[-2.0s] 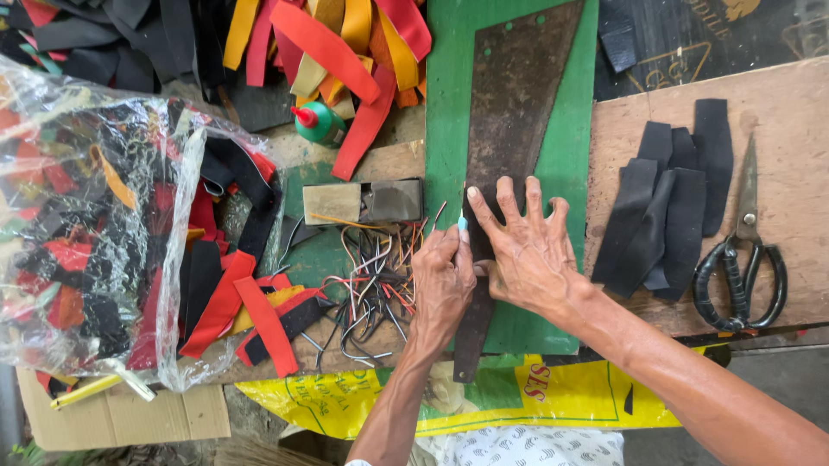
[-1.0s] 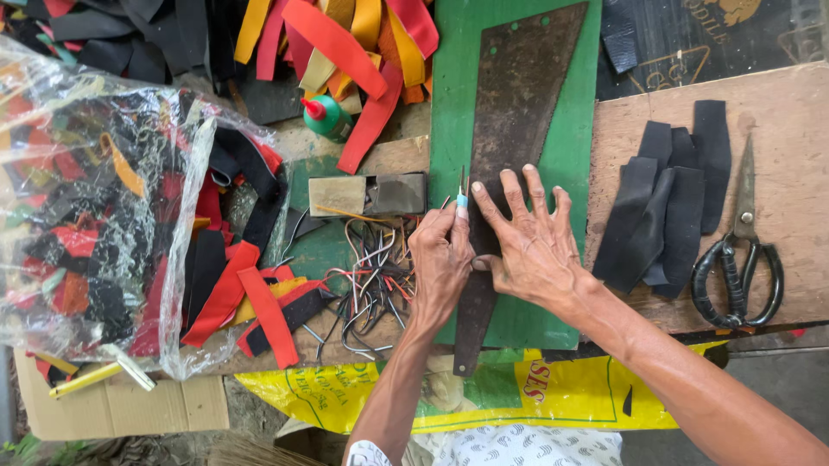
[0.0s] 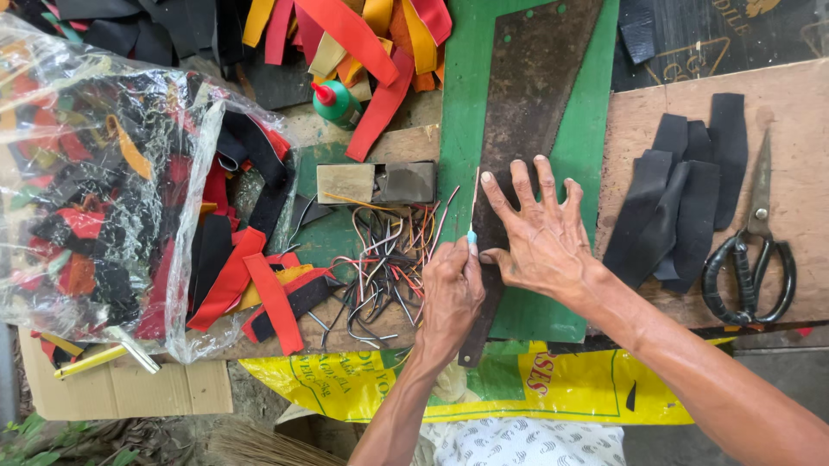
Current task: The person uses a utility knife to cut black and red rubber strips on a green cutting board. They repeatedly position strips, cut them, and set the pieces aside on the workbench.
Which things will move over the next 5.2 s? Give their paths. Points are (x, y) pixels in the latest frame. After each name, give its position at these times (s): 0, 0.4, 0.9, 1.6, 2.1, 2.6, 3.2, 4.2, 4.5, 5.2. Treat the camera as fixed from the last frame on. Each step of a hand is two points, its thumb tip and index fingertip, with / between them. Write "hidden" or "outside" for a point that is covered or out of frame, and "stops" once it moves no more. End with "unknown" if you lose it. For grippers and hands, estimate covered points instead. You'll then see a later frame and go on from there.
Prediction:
light blue utility knife: (471, 238) (465, 290) (469, 205) (474, 198) (467, 287) (461, 326) (369, 334) (361, 323) (440, 329) (421, 251)
rusty saw blade: (521, 142) (521, 142) (521, 142) (521, 142) (521, 142) (521, 142) (494, 146) (494, 153) stops
red rubber strip: hidden hidden hidden hidden hidden hidden (491, 236) (534, 229) (520, 283) (494, 265)
left hand: (470, 250)/(473, 253) (463, 312)/(467, 302) (470, 214)/(472, 200) (473, 210)/(476, 213) (465, 296)/(469, 289) (460, 340)/(464, 325) (389, 323)/(375, 317) (385, 317)/(377, 310) (478, 328)/(456, 314) (476, 251)/(441, 251)
right hand: (490, 259)/(488, 176) (487, 256)/(485, 173) (496, 256)/(485, 178) (499, 257)/(488, 175) (490, 258)/(492, 172) (489, 264)/(491, 177) (518, 216)/(532, 179) (555, 269)/(559, 267) (544, 339)/(544, 346) (500, 330)/(486, 307)

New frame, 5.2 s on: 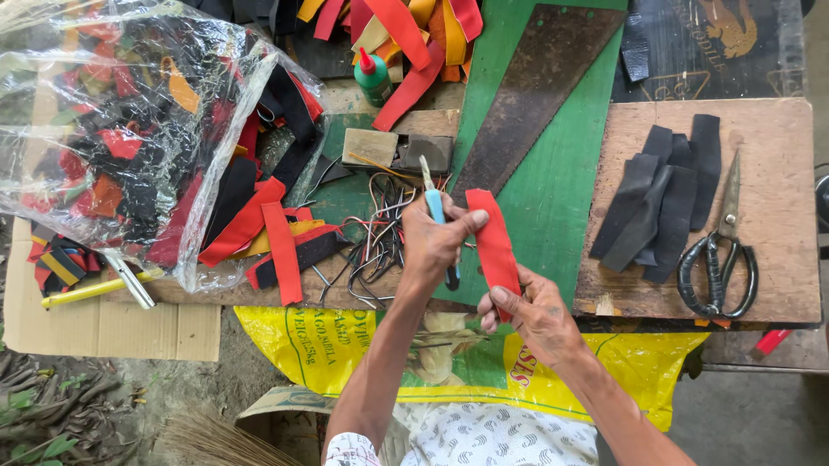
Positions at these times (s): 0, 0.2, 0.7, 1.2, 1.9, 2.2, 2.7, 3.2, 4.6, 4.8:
light blue utility knife: (435, 211) (433, 198) (376, 256) (393, 273) (325, 246) (324, 248) (351, 273) (257, 275) (372, 246) (365, 238)
rusty saw blade: (525, 110) (525, 110) (525, 110) (507, 114) (492, 106) (488, 102) (517, 126) (517, 126) (517, 105) (521, 107)
red rubber strip: (494, 249) (496, 251) (539, 204) (410, 5) stops
red rubber strip: (282, 252) (282, 252) (282, 252) (282, 252) (282, 252) (282, 252) (282, 252) (283, 251) (515, 219) (502, 219)
left hand: (485, 215)/(453, 213) (479, 205)/(445, 202) (403, 247)/(400, 243) (422, 268)/(415, 256) (356, 226)/(357, 218) (355, 231)/(357, 223) (363, 263)/(361, 263) (290, 254)/(278, 256) (406, 248)/(396, 245) (396, 235)/(397, 238)
right hand: (499, 290)/(486, 275) (496, 292)/(487, 285) (546, 214)/(527, 221) (532, 140)/(530, 132) (480, 201)/(500, 159) (442, 299)/(420, 268) (486, 326)/(477, 311) (487, 309)/(480, 295) (514, 283)/(517, 247) (494, 281)/(500, 247)

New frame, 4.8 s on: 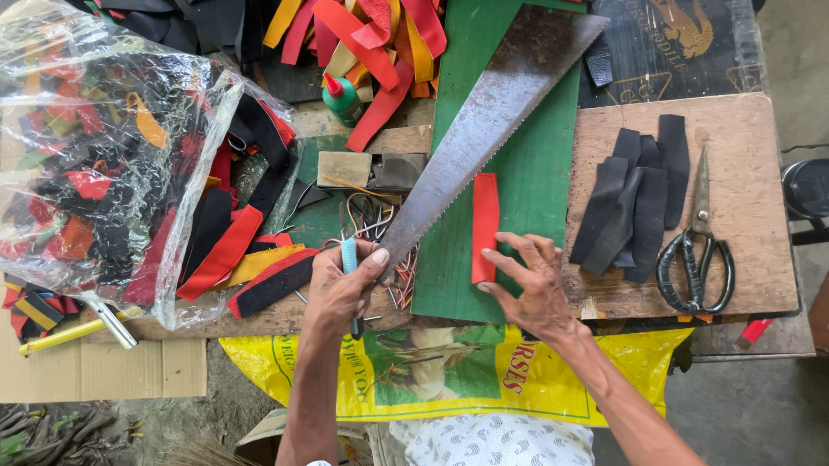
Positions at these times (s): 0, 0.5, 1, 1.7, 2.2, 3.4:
light blue utility knife: (350, 259) (431, 349) (435, 338) (435, 335) (434, 335) (418, 231)
rusty saw blade: (492, 119) (508, 157) (507, 148) stops
red rubber strip: (484, 228) (466, 213) (466, 213) (466, 213) hidden hidden
left hand: (381, 253)/(382, 256) (455, 331)/(458, 333) (461, 325)/(465, 332) (462, 322)/(466, 334) (462, 322)/(466, 338) (416, 207)/(432, 213)
right hand: (482, 289)/(485, 255) (499, 235)/(516, 195) (482, 227)/(487, 184) (483, 222)/(486, 179) (474, 247)/(486, 180) (477, 247)/(486, 175)

